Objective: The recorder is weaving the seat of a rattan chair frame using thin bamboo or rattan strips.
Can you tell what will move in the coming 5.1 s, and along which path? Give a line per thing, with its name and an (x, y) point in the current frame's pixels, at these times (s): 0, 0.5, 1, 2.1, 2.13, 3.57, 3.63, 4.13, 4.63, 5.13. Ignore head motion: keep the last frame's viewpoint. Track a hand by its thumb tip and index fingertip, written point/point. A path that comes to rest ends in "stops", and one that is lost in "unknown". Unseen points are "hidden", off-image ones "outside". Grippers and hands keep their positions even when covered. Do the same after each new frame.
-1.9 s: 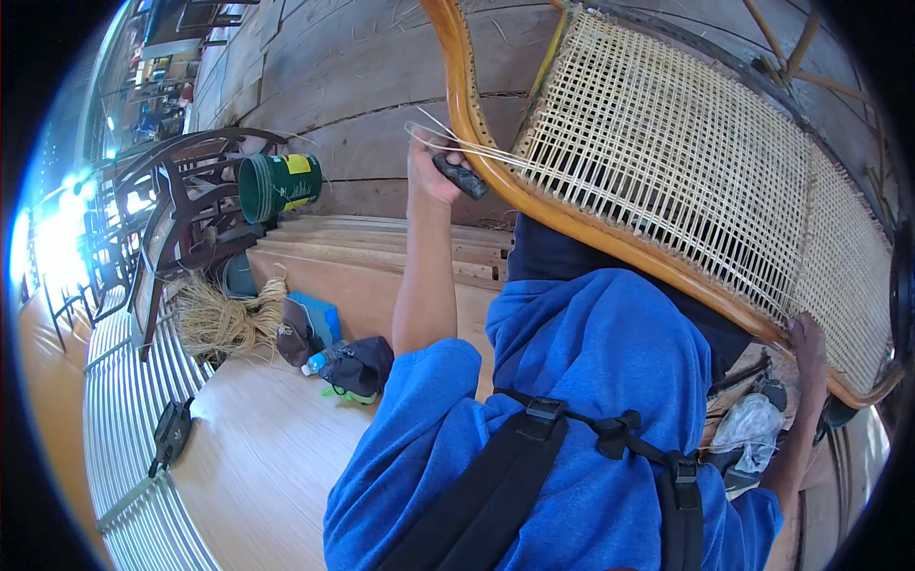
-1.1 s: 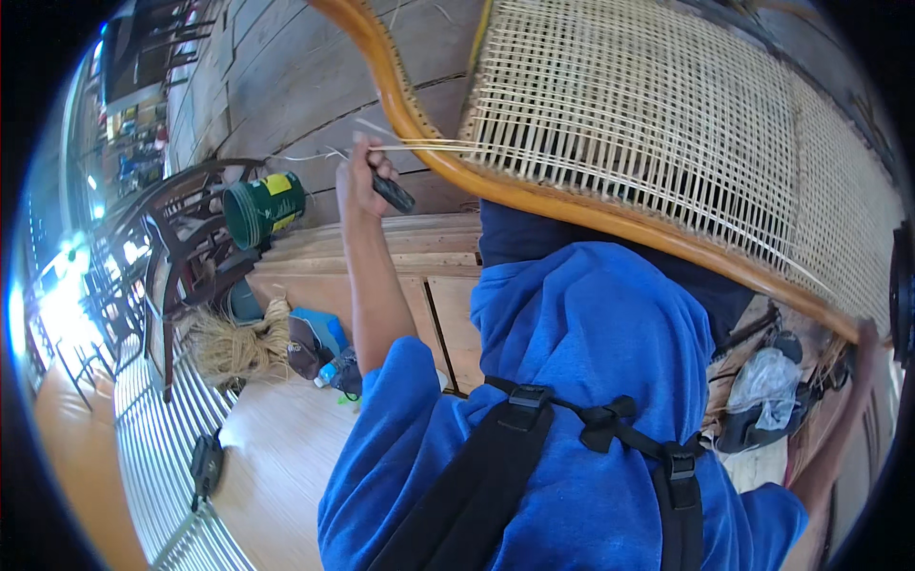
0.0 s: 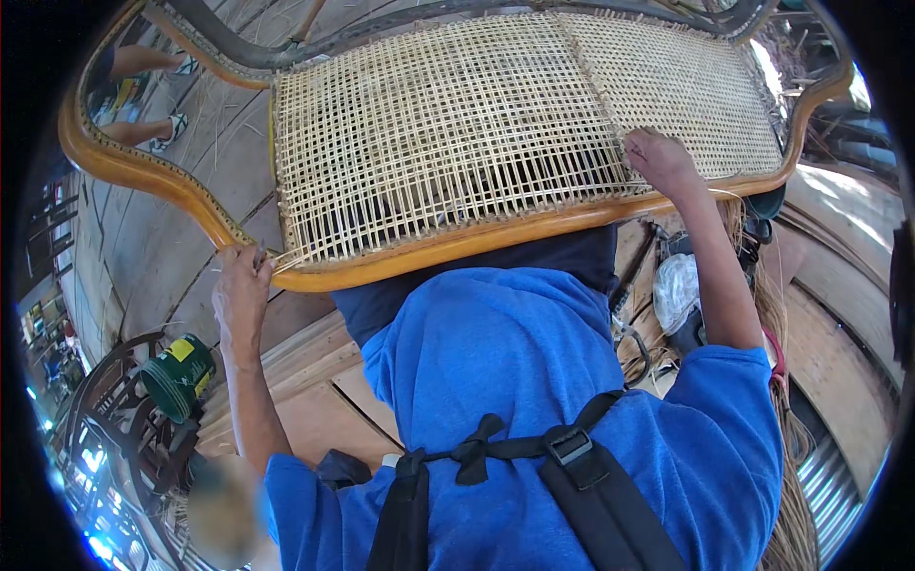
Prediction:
black-handled knife: (257, 261) (264, 259) (229, 258) (142, 285) (143, 284) (253, 243) (253, 240) (430, 170) (533, 136) (609, 120)
thin rattan strip: (450, 186) (451, 194) (441, 195) (439, 188) (438, 188) (441, 185) (444, 184) (453, 185) (493, 148) (514, 151)
left hand: (267, 261)/(256, 250) (285, 254)/(272, 252) (262, 226)/(242, 242) (159, 270)/(154, 294) (160, 271)/(154, 294) (269, 235)/(258, 237) (269, 235)/(257, 237) (469, 167)/(464, 176) (612, 130)/(598, 129) (621, 134)/(608, 126)
right hand: (629, 150)/(633, 142) (640, 156)/(651, 156) (635, 144)/(644, 149) (632, 141)/(634, 137) (632, 140)/(635, 135) (641, 134)/(637, 125) (640, 134)/(638, 127) (739, 228)/(738, 222) (669, 229)/(664, 224) (681, 198)/(688, 197)

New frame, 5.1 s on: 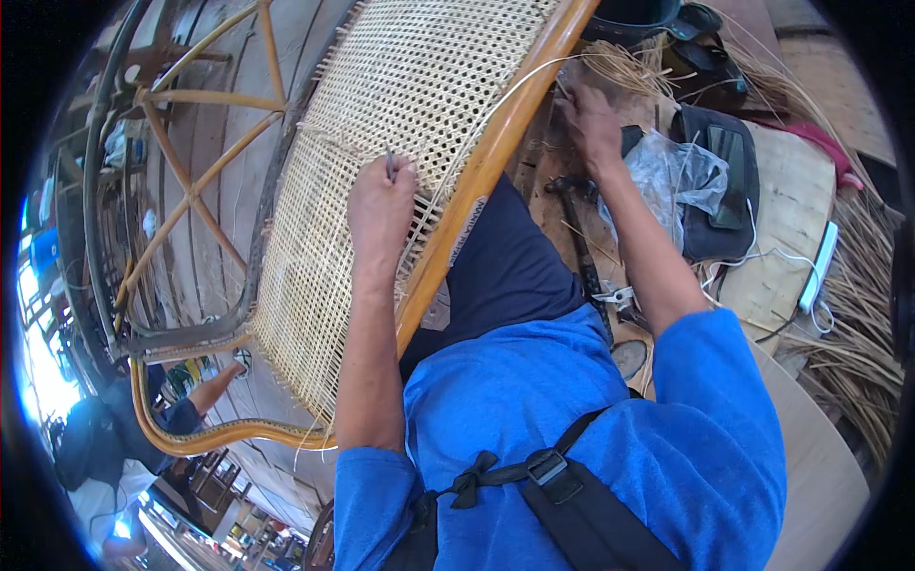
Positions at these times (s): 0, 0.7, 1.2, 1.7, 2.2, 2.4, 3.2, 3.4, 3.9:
black-handled knife: (390, 171) (374, 204) (386, 182) (392, 176) (395, 172) (404, 168) (386, 172) (383, 171) (376, 222)
small wooden glue stick: hidden (551, 137) (445, 154) (439, 166) (440, 172) (441, 169) (440, 149) (440, 154) (603, 136)
thin rattan strip: (372, 271) (349, 294) (359, 316) (356, 310) (356, 304) (357, 303) (350, 309) (348, 311) (343, 297)
left hand: (409, 169)/(401, 170) (396, 177)/(400, 175) (407, 170)/(410, 174) (409, 172)/(408, 184) (407, 175)/(410, 186) (414, 172)/(412, 180) (404, 168)/(413, 181) (402, 167)/(409, 183) (393, 157)/(401, 164)
right hand: (565, 102)/(572, 90) (567, 154)/(557, 161) (458, 166)/(461, 169) (454, 171)/(458, 175) (451, 175)/(455, 179) (454, 175)/(457, 178) (460, 154)/(463, 153) (457, 162)/(460, 154) (618, 148)/(614, 145)

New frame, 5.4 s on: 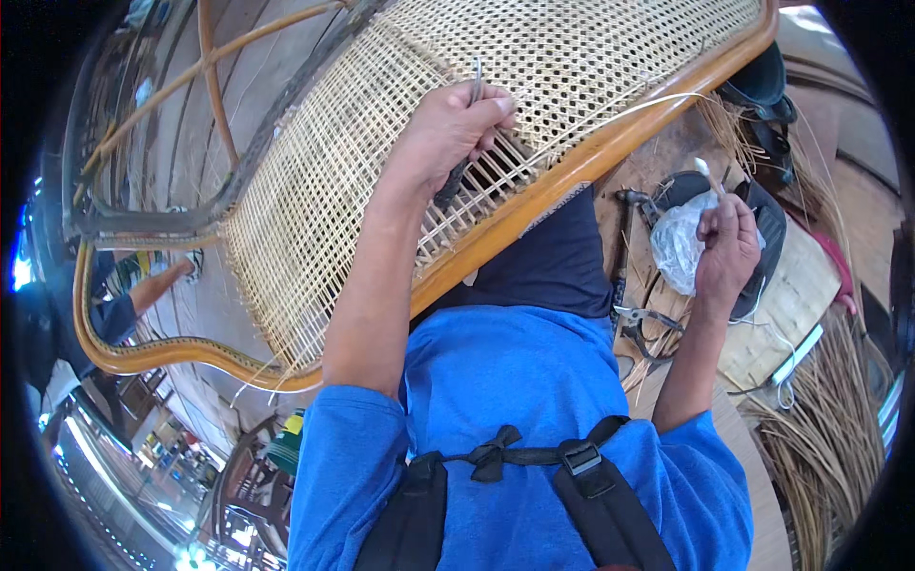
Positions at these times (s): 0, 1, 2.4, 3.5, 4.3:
black-handled knife: (463, 143) (475, 136) (478, 123) (271, 346) (278, 352)
small wooden glue stick: (715, 186) (654, 90) hidden hidden hidden
thin rattan strip: (360, 243) (386, 248) (369, 248) (378, 247) (379, 276)
left hand: (510, 103)/(507, 111) (521, 104)/(523, 108) (485, 122)/(489, 110) (272, 348)/(263, 337) (291, 347)/(284, 360)
right hand: (725, 200)/(717, 192) (678, 111)/(674, 105) (674, 132)/(692, 117) (522, 120)/(524, 113) (534, 118)/(530, 104)

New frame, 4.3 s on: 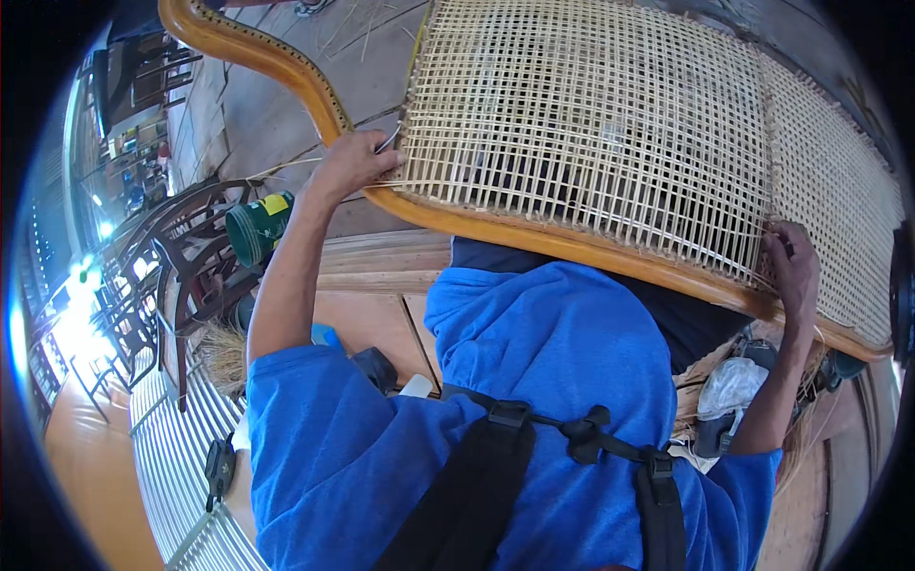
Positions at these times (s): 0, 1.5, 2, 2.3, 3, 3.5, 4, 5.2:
black-handled knife: (380, 147) (327, 145) (749, 262) (782, 290) (777, 264) (805, 256) (689, 265) (698, 309)
thin rattan strip: (579, 193) (594, 188) (596, 179) stops
left hand: (402, 155)/(377, 159) (349, 148)/(341, 161) (759, 260)/(745, 258) (541, 151)/(540, 132) (744, 271)/(751, 232) (776, 310)/(776, 263) (706, 263)/(694, 287) (706, 327)/(689, 311)
right hand: (772, 240)/(776, 228) (763, 233)/(773, 237) (734, 299)/(730, 276) (778, 302)/(784, 300) (779, 272)/(788, 275) (800, 288)/(808, 270) (784, 115)/(789, 126) unknown

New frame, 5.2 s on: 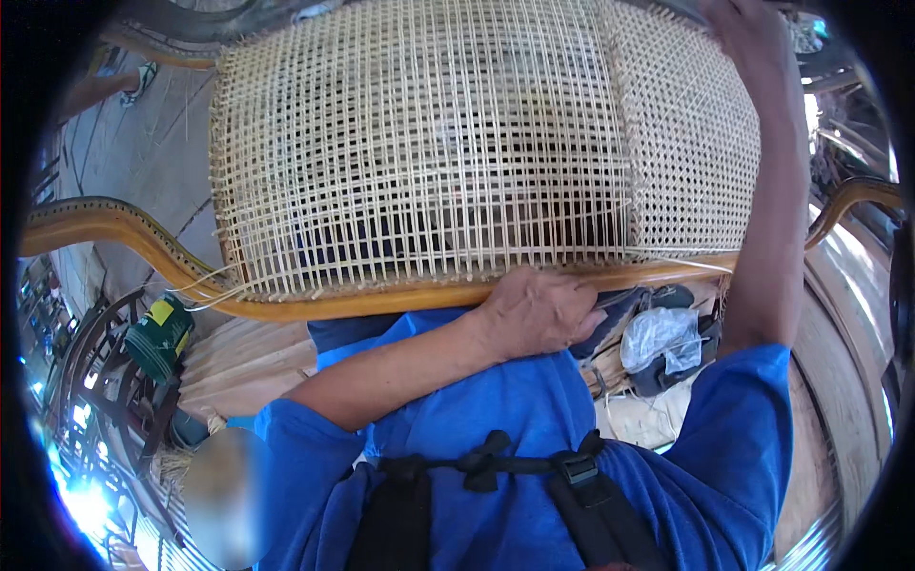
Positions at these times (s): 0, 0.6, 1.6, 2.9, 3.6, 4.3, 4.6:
black-handled knife: (579, 303) (600, 291) (603, 285) (610, 168) (580, 180) (631, 255) (627, 259)
left hand: (594, 317)/(570, 308) (593, 307)/(567, 302) (599, 301)/(574, 294) (607, 194)/(589, 186) (607, 187)/(579, 186) (588, 219)/(592, 207) (580, 209)/(575, 196)
right hand: outside/(721, 20) (657, 198)/(653, 193) (645, 188)/(644, 177) (643, 187)/(644, 196) (615, 197)/(624, 198) (621, 281)/(639, 253) (629, 284)/(631, 268)

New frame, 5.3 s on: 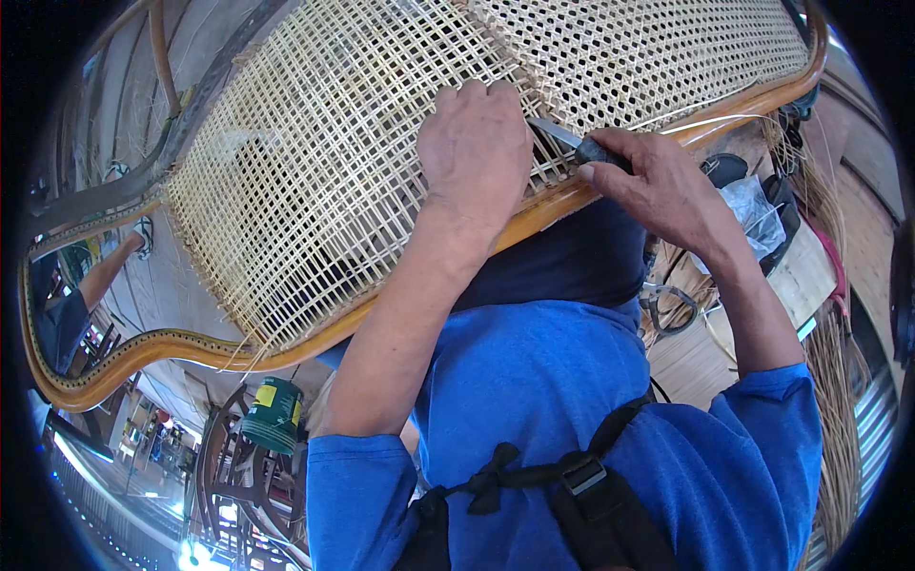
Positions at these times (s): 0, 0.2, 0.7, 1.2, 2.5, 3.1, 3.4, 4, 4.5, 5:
black-handled knife: (582, 146) (580, 136) (601, 147) (592, 161) (587, 150) (637, 100) (567, 112) (542, 104) (517, 116) (477, 111)
left hand: (515, 119)/(502, 116) (516, 122)/(505, 120) (520, 112)/(510, 114) (520, 196)/(504, 166) (538, 190)/(518, 147) (349, 269)/(328, 251) (254, 316)/(239, 308) (240, 319)/(241, 335) stops
right hand: (596, 167)/(605, 165) (588, 160)/(598, 156) (611, 169)/(611, 162) (611, 191)/(607, 156) (598, 172)/(608, 154) (634, 124)/(613, 88) (576, 124)/(560, 92) (514, 130)/(534, 115) (500, 136)/(504, 134) (464, 134)/(466, 127)

